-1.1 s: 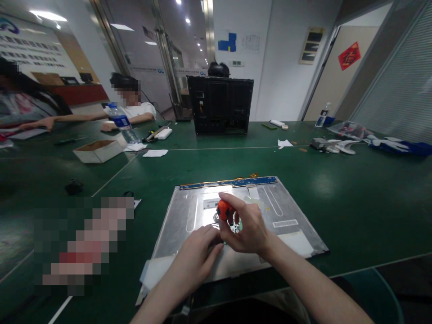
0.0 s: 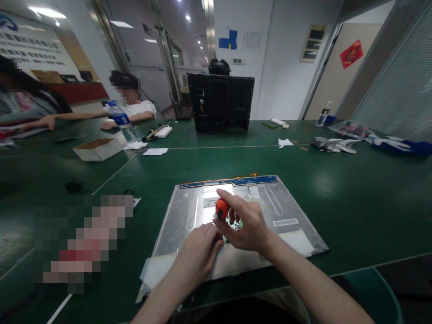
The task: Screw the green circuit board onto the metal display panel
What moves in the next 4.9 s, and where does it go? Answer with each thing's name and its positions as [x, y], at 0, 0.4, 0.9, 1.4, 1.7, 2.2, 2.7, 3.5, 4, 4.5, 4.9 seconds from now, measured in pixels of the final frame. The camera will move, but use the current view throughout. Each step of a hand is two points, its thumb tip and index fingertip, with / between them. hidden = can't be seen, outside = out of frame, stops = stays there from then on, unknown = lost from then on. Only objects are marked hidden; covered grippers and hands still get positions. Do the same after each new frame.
orange and black screwdriver: [221, 211] [227, 207] [221, 209] [220, 210] [222, 209] [221, 210] [229, 208] [265, 180] [267, 181] [271, 178] [273, 175]
left hand: [217, 241]/[222, 241] [217, 242]/[222, 243] [216, 242]/[221, 241] [216, 240]/[222, 239] [216, 242]/[222, 240] [218, 242]/[223, 241] [217, 245]/[221, 245] [213, 203]/[215, 199] [216, 203]/[213, 206] [251, 206]/[250, 207] [253, 208]/[253, 210]
right hand: [218, 219]/[216, 190] [223, 220]/[222, 189] [219, 220]/[217, 188] [220, 220]/[215, 191] [220, 221]/[218, 194] [219, 220]/[217, 195] [224, 217]/[227, 192] [263, 175]/[274, 169] [269, 175]/[275, 174] unknown

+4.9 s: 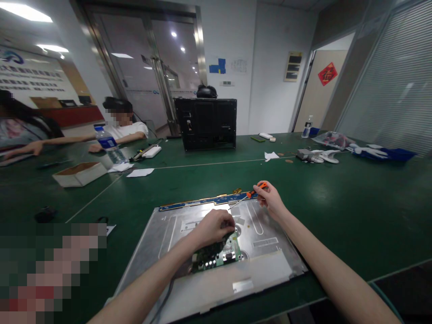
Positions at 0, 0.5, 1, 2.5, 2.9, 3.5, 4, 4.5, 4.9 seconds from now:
orange and black screwdriver: [251, 193] [250, 194] [251, 195] [241, 204] stops
right hand: [253, 186]/[258, 187] [252, 186]/[258, 186] [252, 186]/[258, 184] [239, 209]/[238, 185] stops

